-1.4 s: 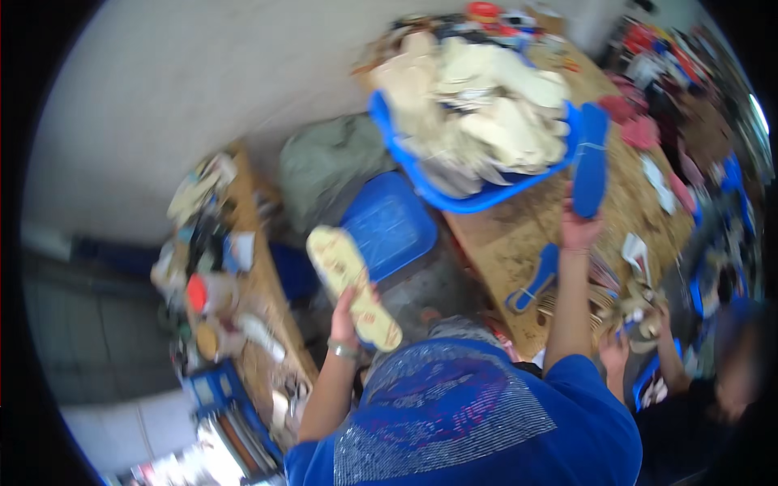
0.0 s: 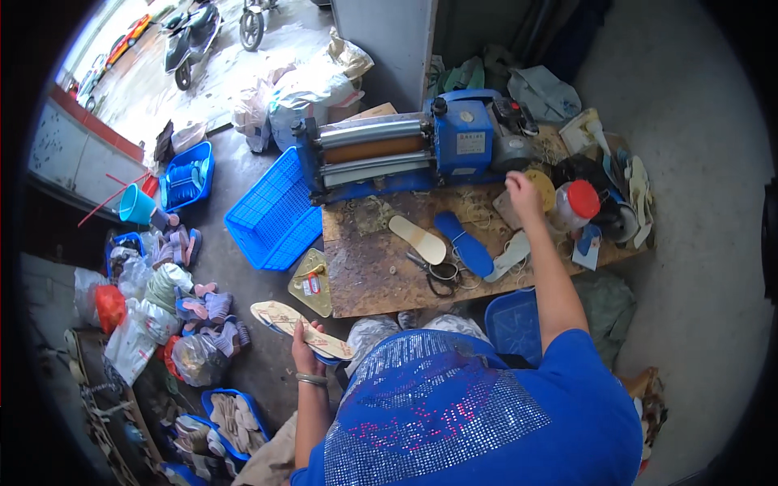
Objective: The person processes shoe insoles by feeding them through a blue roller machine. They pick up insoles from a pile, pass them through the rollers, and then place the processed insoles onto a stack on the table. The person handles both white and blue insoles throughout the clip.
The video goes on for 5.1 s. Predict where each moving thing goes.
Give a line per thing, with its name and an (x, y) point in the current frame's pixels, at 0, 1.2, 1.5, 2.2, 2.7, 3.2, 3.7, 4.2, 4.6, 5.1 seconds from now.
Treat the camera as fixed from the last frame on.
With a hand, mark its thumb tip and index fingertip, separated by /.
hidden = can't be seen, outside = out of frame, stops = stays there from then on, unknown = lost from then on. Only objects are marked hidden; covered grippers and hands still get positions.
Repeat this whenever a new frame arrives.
stack of printed cream and blue insoles: (301, 332) (344, 363) (343, 368) (315, 331) (309, 295) (325, 285) (341, 288) (310, 323) (290, 354) (295, 363)
plain cream insole with tan stripe: (417, 239) (417, 239) (417, 239) (417, 239) (417, 239) (417, 239) (417, 239) (406, 229) (345, 182) (346, 148)
left hand: (297, 324)/(306, 321) (339, 355)/(345, 350) (336, 361)/(343, 356) (308, 320)/(318, 318) (307, 283)/(314, 285) (330, 275)/(330, 278) (354, 282)/(349, 284) (321, 318)/(316, 320) (295, 347)/(293, 350) (301, 356)/(299, 362)
right hand: (509, 180)/(512, 171) (499, 112)/(506, 102) (499, 112)/(505, 104) (489, 179)/(487, 171) (489, 280)/(490, 277) (518, 270)/(521, 264) (452, 258)/(455, 263) (429, 245)/(428, 242) (355, 202)/(353, 204) (345, 119)/(351, 105)

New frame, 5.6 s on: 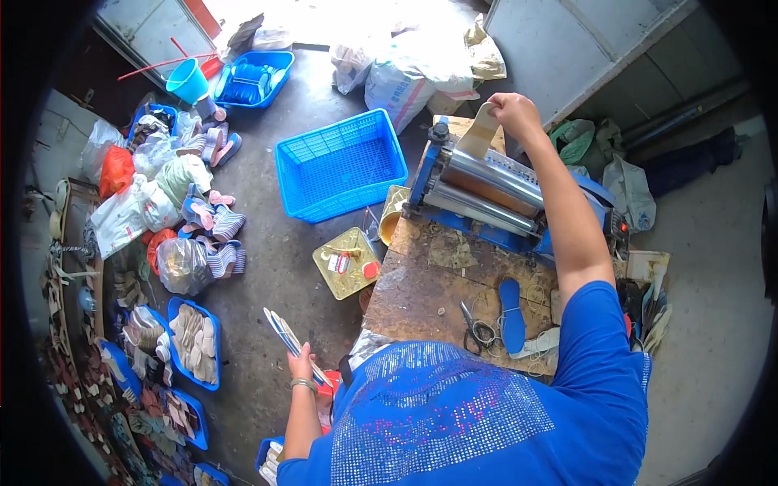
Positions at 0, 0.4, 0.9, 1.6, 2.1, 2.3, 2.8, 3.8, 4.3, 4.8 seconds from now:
stack of printed cream and blue insoles: (297, 346) (298, 332) (301, 328) (296, 351) (302, 329) (302, 329) (301, 332) (299, 329) (296, 333) (300, 335)
plain cream insole with tan stripe: (477, 136) (601, 159) (478, 205) (489, 155) (601, 114) (546, 211) (506, 209) (613, 111) (511, 241) (525, 201)
left hand: (306, 344)/(300, 345) (309, 329)/(301, 328) (313, 327)/(302, 325) (306, 347)/(298, 348) (312, 328)/(302, 326) (314, 327)/(303, 324) (312, 330)/(302, 329) (312, 328)/(300, 325) (309, 332)/(297, 329) (312, 334)/(300, 332)
right hand: (495, 108)/(493, 101) (576, 196)/(568, 192) (482, 227)/(472, 228) (501, 131)/(506, 120) (606, 161)/(605, 158) (538, 252)/(529, 245) (499, 236)/(501, 247) (642, 143)/(643, 140) (508, 269)/(500, 264) (551, 184)/(553, 170)

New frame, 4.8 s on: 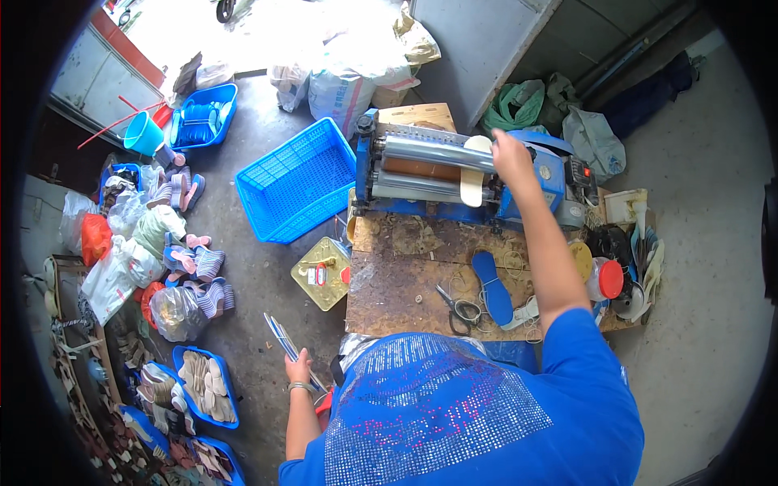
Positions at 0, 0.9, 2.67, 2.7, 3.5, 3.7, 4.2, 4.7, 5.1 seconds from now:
plain cream insole with tan stripe: (474, 170) (520, 123) (513, 149) (491, 169) (418, 162) (422, 146) (441, 91) (585, 107) (409, 203)
right hand: (496, 147)/(495, 132) (519, 166)/(522, 165) (491, 186)/(487, 175) (475, 213)/(470, 201) (426, 135)/(436, 126) (422, 121)/(430, 106) (485, 84)/(483, 80) (593, 163)/(603, 154) (418, 239)/(416, 245)

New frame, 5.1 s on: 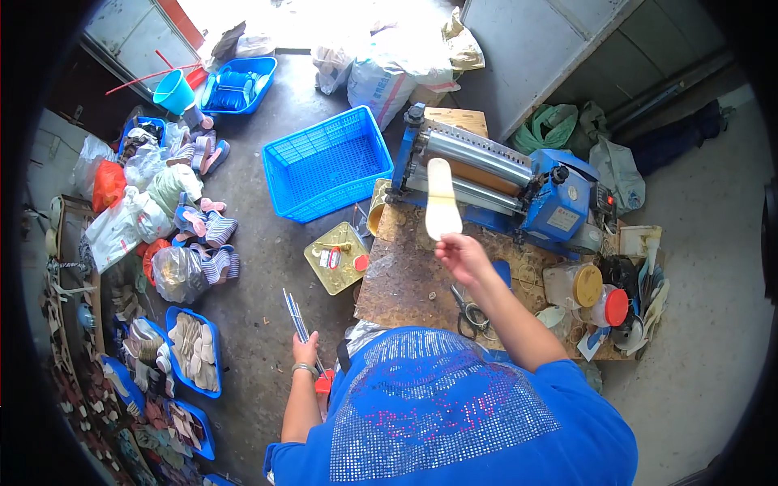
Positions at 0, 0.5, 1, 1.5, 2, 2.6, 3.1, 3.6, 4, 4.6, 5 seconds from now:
stack of printed cream and blue insoles: (303, 329) (301, 334) (302, 341) (298, 309) (341, 281) (402, 284) (414, 305) (445, 336) (424, 316) (349, 323) (314, 324)
plain cream insole with tan stripe: (441, 199) (437, 166) (452, 120) (532, 120) (487, 282) stops
thin rubber band: hidden hidden hidden hidden (345, 275) (403, 276) (419, 287) (503, 298) (542, 287) hidden hidden
left hand: (316, 332)/(303, 330) (315, 335)/(303, 334) (315, 342)/(304, 342) (305, 303)/(303, 306) (331, 273)/(351, 275) (384, 272)/(414, 272) (427, 309)/(426, 303) (442, 362)/(441, 341) (407, 309)/(435, 304) (342, 323)/(358, 314) (308, 324)/(324, 318)
right hand: (445, 235)/(443, 240) (431, 188)/(445, 204) (454, 101)/(464, 93) (574, 109)/(571, 102) (511, 266)/(511, 260) (466, 274)/(466, 259) (420, 290)/(419, 291) (516, 267)/(512, 269) (543, 281)/(542, 276) (400, 216)/(400, 221) (375, 184)/(379, 195)

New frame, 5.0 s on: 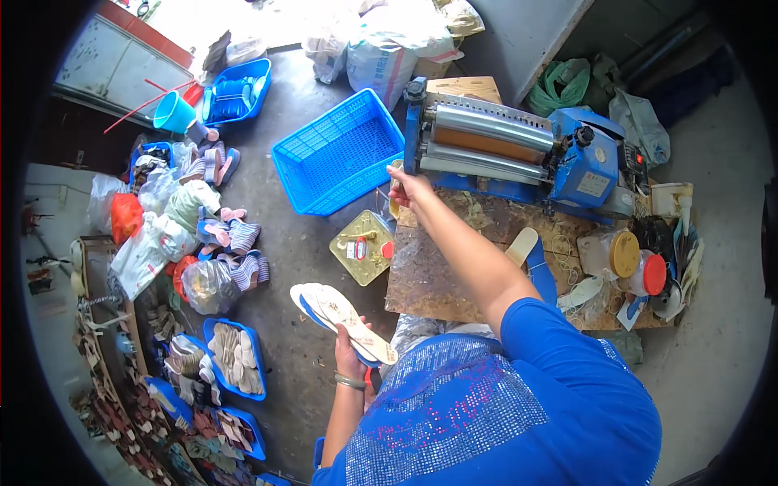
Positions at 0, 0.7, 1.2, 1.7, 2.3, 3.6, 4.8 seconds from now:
stack of printed cream and blue insoles: (343, 323) (335, 312) (335, 316) (339, 318) (345, 313) (360, 318) (368, 307)
left hand: (337, 325)/(354, 315) (328, 315)/(345, 307) (327, 318)/(346, 309) (331, 321)/(349, 312) (338, 315)/(355, 305) (356, 320)/(368, 306) (369, 309)/(377, 296)
right hand: (388, 169)/(394, 181) (394, 171)/(396, 181) (399, 173)/(397, 179) (395, 174)/(396, 178) (474, 224)/(475, 223) (530, 195)/(535, 201) (532, 197)/(533, 200)

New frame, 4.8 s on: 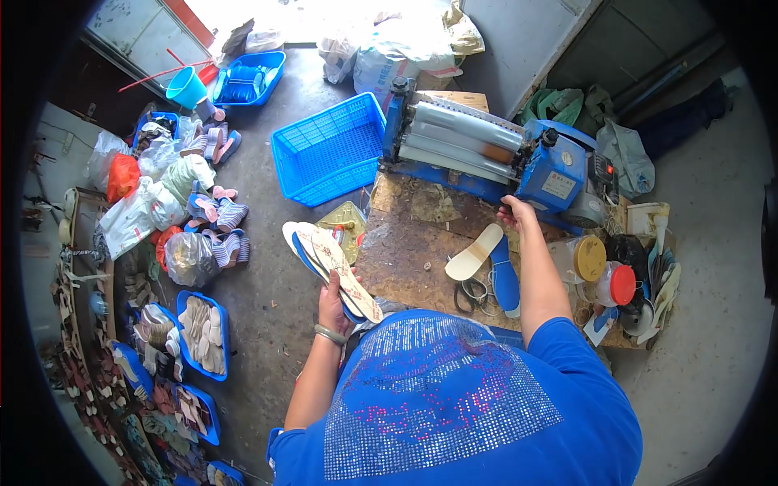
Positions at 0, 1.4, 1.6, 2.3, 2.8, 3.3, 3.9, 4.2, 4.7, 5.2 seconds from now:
stack of printed cream and blue insoles: (332, 272) (300, 283) (300, 280) (302, 283) (309, 278) (319, 277) (325, 273) (334, 257) (353, 224) (370, 209)
left hand: (332, 271)/(343, 265) (294, 280)/(310, 276) (293, 277)/(310, 272) (295, 282)/(311, 277) (301, 276)/(318, 271) (315, 275)/(331, 270) (323, 270)/(337, 266) (335, 256)/(347, 252) (364, 225)/(366, 224) (391, 221)/(382, 211)
right hand: (503, 198)/(503, 202) (376, 160)/(377, 166) (377, 159)/(377, 165) (375, 156)/(377, 166) (503, 219)/(504, 229) (504, 196)/(507, 204) (505, 194)/(507, 203) (506, 193)/(507, 203) (500, 212)/(500, 219) (402, 266)/(404, 243)

